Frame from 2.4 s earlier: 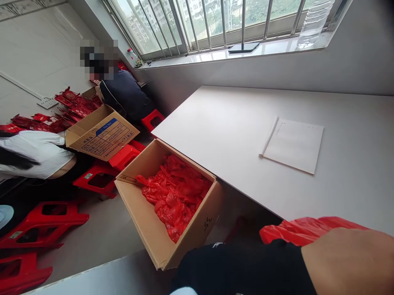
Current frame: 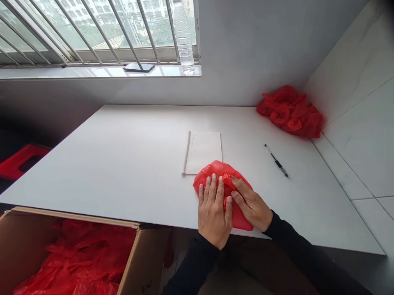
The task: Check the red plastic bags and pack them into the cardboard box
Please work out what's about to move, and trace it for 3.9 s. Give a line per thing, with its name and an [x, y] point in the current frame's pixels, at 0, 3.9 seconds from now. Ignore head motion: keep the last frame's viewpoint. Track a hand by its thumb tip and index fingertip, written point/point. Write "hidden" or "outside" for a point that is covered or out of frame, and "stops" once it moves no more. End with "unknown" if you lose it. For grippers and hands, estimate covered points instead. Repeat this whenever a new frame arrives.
knotted red plastic bag: [224, 188] outside
left hand: [227, 199]/[222, 179] outside
right hand: [233, 193]/[226, 178] outside

